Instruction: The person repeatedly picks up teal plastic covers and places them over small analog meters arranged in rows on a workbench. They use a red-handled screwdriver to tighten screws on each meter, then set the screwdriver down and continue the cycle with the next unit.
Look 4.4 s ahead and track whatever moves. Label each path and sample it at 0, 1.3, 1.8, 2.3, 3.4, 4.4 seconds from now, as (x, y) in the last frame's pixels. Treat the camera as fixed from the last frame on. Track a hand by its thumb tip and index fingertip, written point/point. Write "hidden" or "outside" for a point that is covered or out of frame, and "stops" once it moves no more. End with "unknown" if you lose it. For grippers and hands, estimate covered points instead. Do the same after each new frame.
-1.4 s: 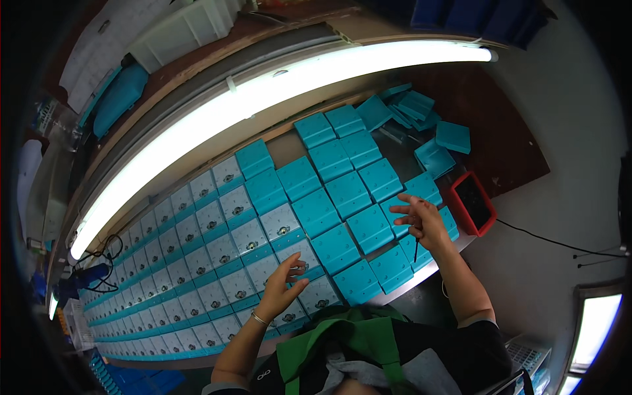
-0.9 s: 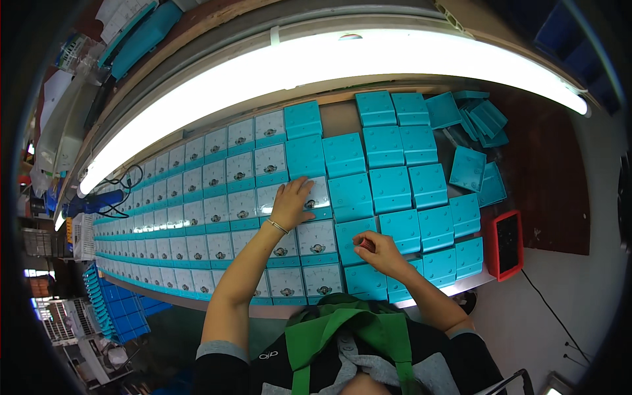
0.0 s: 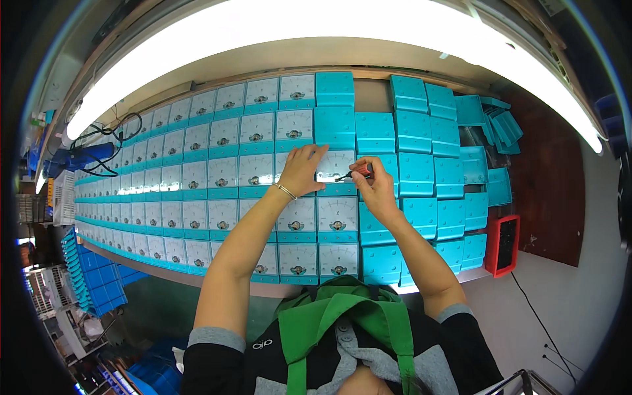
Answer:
red-handled screwdriver: (357, 173) (405, 186) (410, 225) (401, 239) (406, 261) (464, 236)
teal analog meter: (336, 171) (345, 133) (400, 99) (372, 93) stops
teal analog meter: (339, 262) (339, 262) (339, 262) (339, 262) (341, 246) (339, 217)
teal analog meter: (476, 210) (476, 210) (476, 210) (476, 210) (476, 210) (434, 227)
left hand: (322, 187)/(327, 148) (338, 147)/(340, 121) (385, 105)/(384, 88) (320, 214)/(329, 185) (320, 254)/(333, 231) (320, 227)/(331, 205)
right hand: (354, 173)/(358, 163) (406, 184)/(410, 178) (415, 224)/(419, 217) (399, 233)/(400, 230) (396, 259)/(403, 244) (443, 235)/(449, 221)

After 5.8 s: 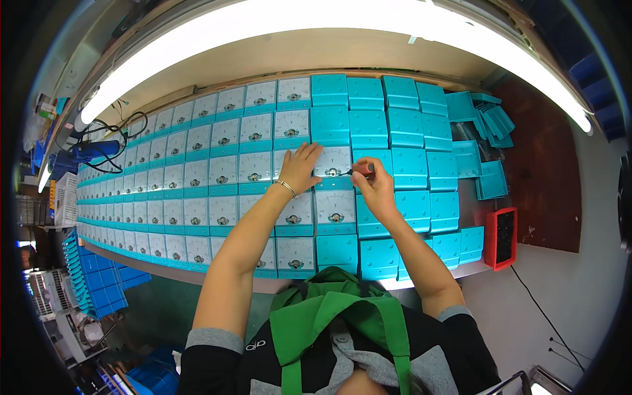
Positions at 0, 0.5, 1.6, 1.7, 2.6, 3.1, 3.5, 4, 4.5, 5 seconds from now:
red-handled screwdriver: (358, 170) (349, 163) (350, 160) (351, 159) (359, 222) (346, 222) (348, 236) (348, 220) (348, 222) (354, 213)
left hand: (317, 181)/(319, 147) (320, 183)/(321, 147) (321, 183)/(320, 146) (321, 183)/(320, 146) (363, 173)/(362, 147) (320, 229)/(324, 191) (320, 228)/(324, 192) unknown
right hand: (357, 175)/(361, 167) (343, 162)/(353, 156) (342, 162)/(347, 158) (342, 161)/(348, 158) (356, 225)/(359, 216) (337, 225)/(346, 219) (336, 235)/(343, 228) (340, 224)/(346, 216) (339, 224)/(343, 218) (343, 218)/(348, 212)

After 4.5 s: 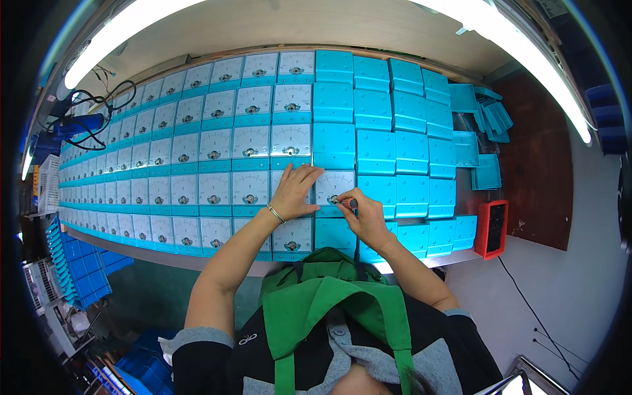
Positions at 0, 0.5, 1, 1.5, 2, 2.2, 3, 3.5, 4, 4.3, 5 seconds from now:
red-handled screwdriver: (349, 203) (355, 194) (351, 189) (381, 217) (371, 244) (375, 243) (317, 250) (314, 252) hidden hidden hidden
teal analog meter: (292, 239) (292, 239) (292, 239) (292, 239) (292, 239) (292, 239) (292, 239) (292, 239) (302, 242) (292, 254) (295, 275)
left hand: (315, 208)/(321, 170) (316, 207)/(323, 170) (315, 203)/(324, 167) (316, 204)/(326, 173) (361, 190)/(365, 169) (332, 215)/(338, 188) (282, 250)/(283, 213) (284, 249)/(286, 214) (298, 264)/(287, 214) (287, 275)/(285, 222) (286, 294)/(287, 248)
right hand: (339, 206)/(344, 199) (344, 199)/(349, 193) (341, 197)/(346, 190) (376, 220)/(385, 208) (364, 246)/(369, 236) (366, 249)/(370, 239) (312, 255)/(313, 245) (308, 253)/(312, 245) (332, 236)/(319, 236) (337, 250)/(355, 216) (303, 288)/(296, 278)

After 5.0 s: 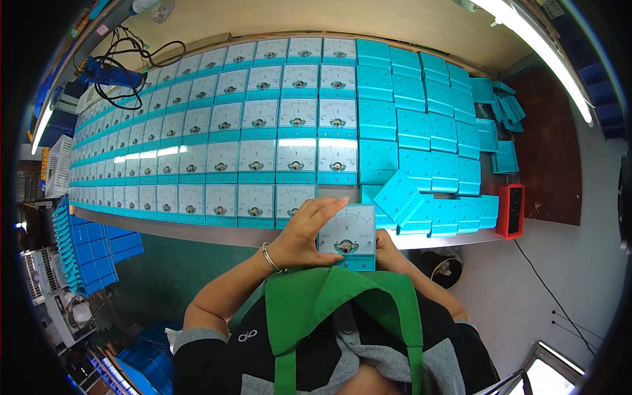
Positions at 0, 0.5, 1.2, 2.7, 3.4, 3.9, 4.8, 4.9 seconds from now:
red-handled screwdriver: hidden hidden hidden hidden hidden (386, 210) (355, 161) (353, 159)
teal analog meter: (347, 236) (346, 236) (346, 236) (333, 212) (336, 211) stops
teal plastic cover: (399, 197) (399, 197) (399, 197) (342, 213) (337, 208) stops
right hand: (351, 253)/(343, 243) (350, 255)/(343, 243) (350, 255)/(342, 242) (335, 245)/(343, 200) (348, 218)/(350, 199) (375, 211)/(372, 206) (347, 163)/(355, 157) (342, 163)/(352, 157)

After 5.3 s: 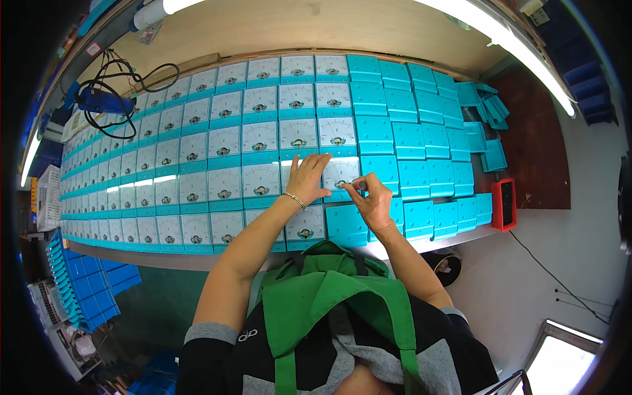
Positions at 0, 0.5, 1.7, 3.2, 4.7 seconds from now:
red-handled screwdriver: (357, 185) (354, 175) (363, 139) (355, 133) (384, 167)
right hand: (344, 186)/(358, 185) (345, 179)/(353, 173) (359, 140)/(363, 133) (350, 134)/(353, 128) (388, 132)/(376, 134)

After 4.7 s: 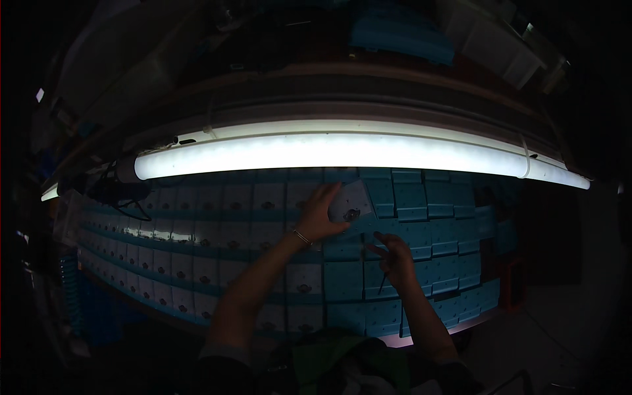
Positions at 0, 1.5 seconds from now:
teal analog meter: (351, 203) (359, 338)
left hand: (346, 228)/(343, 187) (347, 359)/(358, 313)
right hand: (392, 238)/(381, 237) (362, 347)/(358, 341)

